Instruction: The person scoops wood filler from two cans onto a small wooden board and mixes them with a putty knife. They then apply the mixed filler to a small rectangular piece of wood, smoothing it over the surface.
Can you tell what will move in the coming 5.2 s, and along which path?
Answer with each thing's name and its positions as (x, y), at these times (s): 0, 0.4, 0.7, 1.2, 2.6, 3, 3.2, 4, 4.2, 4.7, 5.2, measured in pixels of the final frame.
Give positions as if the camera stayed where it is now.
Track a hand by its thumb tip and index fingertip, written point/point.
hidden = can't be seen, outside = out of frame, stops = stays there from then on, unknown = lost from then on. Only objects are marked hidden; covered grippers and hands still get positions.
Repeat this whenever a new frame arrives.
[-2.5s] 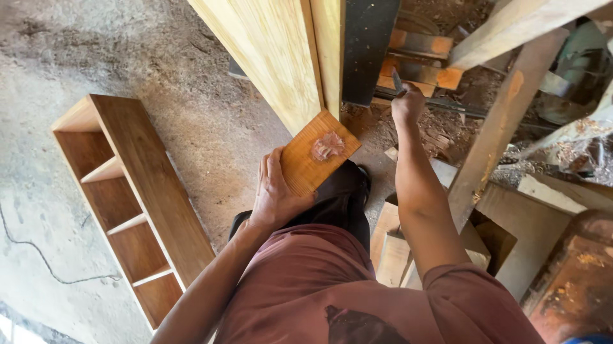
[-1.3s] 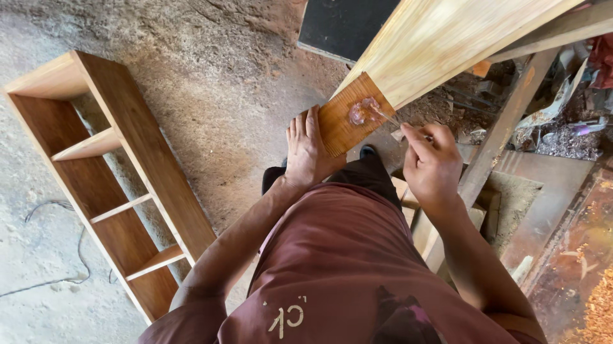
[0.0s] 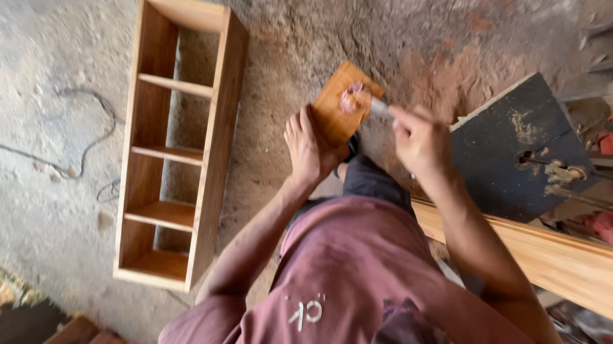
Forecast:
small wooden mixing board: (345, 103) outside outside outside outside outside outside outside outside hidden hidden
putty knife: (385, 109) outside outside outside outside outside outside outside hidden hidden hidden
left hand: (342, 145)/(306, 103) (350, 37)/outside outside outside outside outside outside outside unknown
right hand: (394, 121)/(388, 108) outside outside outside outside outside outside outside unknown

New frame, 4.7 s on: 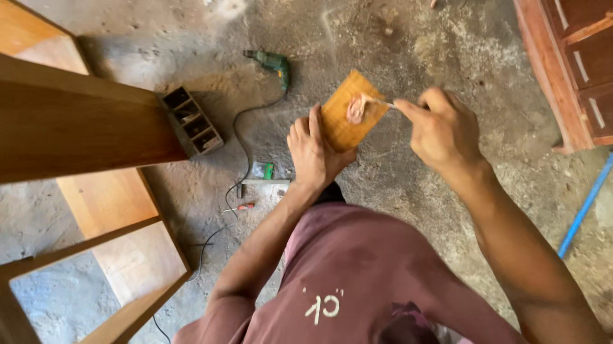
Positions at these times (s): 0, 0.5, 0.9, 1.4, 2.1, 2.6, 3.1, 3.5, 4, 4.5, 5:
small wooden mixing board: (351, 110) outside outside outside outside outside outside outside outside outside outside
putty knife: (391, 105) outside outside outside outside outside outside outside outside outside outside
left hand: (351, 150)/(317, 106) outside outside outside outside outside outside outside outside outside outside
right hand: (407, 118)/(389, 115) outside outside outside outside outside outside outside outside outside outside

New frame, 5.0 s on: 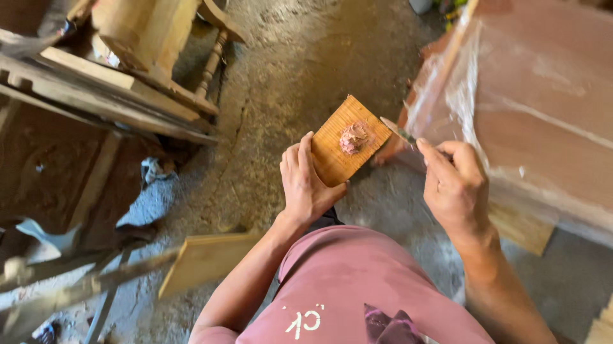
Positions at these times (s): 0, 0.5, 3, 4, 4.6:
small wooden mixing board: (349, 140) outside outside stops
putty knife: (408, 139) outside outside outside outside
left hand: (341, 181)/(310, 132) outside outside outside outside
right hand: (431, 158)/(419, 141) outside outside outside outside

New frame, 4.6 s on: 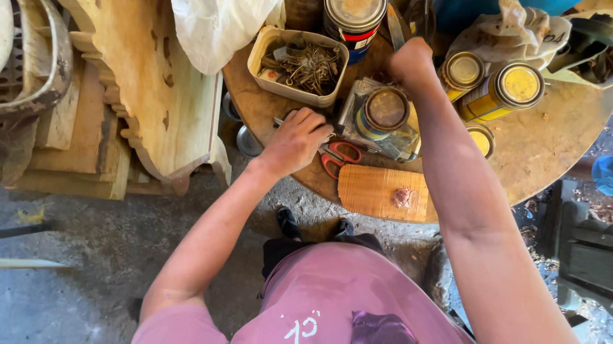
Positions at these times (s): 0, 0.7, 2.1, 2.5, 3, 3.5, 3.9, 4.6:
putty knife: (397, 33) hidden hidden (601, 96) (548, 150) (477, 151) (457, 151) (410, 103)
round brown-stained can lid: (387, 108) (387, 108) (387, 108) (387, 108) (387, 108) (384, 105) (386, 102) (337, 117)
small brown and yellow can with gold lid: (476, 141) (476, 141) (481, 140) (576, 105) (553, 114) stops
folded reddish sandpaper: hidden (500, 69) (522, 151) stops
worn reddish sandpaper scrap: (324, 134) (382, 157) (504, 158) stops
left hand: (321, 140)/(328, 130) (388, 165)/(385, 149) (418, 89)/(413, 91) (474, 127)/(471, 123) (417, 151)/(435, 115) (384, 130)/(381, 89) (386, 123)/(388, 83) (351, 138)/(325, 92)
right hand: (393, 60)/(400, 64) (524, 78)/(528, 82) (452, 146)/(500, 117) (545, 104)/(588, 94) (542, 169)/(553, 156) (490, 167)/(486, 153) (473, 169)/(466, 155) (440, 107)/(440, 95)

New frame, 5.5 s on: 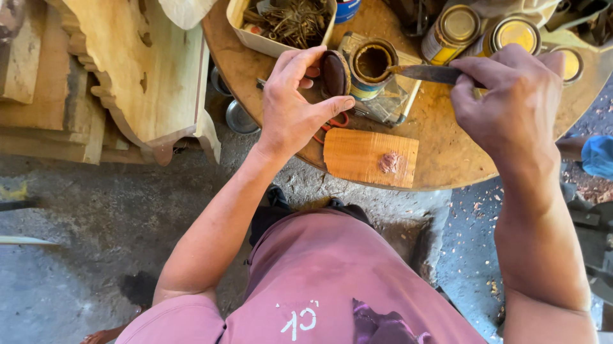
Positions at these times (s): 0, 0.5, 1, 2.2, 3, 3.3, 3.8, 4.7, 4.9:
small wooden mixing board: (371, 158) (371, 158) (371, 158) (371, 158) (334, 166) (133, 245) outside outside outside
putty knife: (436, 74) (420, 170) (423, 178) (422, 175) (373, 193) (143, 244) outside outside outside
round brown-stained can lid: (334, 75) (352, 66) (367, 59) hidden hidden hidden hidden hidden hidden
right hand: (474, 90)/(461, 75) (439, 186)/(426, 168) (439, 197)/(426, 175) (436, 193)/(425, 174) (399, 216)/(384, 201) (166, 238)/(134, 243) outside outside outside

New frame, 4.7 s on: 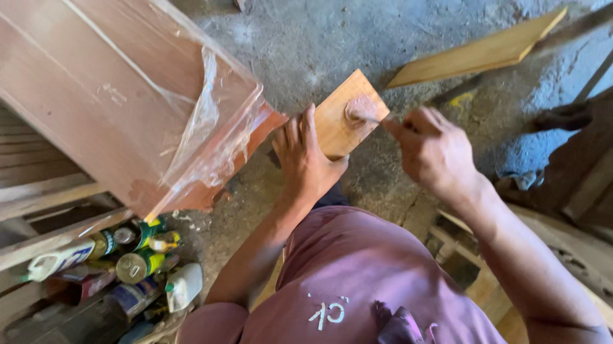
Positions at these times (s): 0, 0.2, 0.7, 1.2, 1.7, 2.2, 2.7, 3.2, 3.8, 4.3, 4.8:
small wooden mixing board: (347, 115) (350, 44) outside outside outside outside outside outside outside outside outside
putty knife: (381, 120) (387, 34) outside outside outside outside outside outside outside outside outside
left hand: (342, 155)/(310, 106) (346, 90)/(313, 35) outside outside outside outside outside outside outside outside outside
right hand: (410, 135)/(386, 125) (412, 43)/(396, 35) outside outside outside outside outside outside outside outside outside

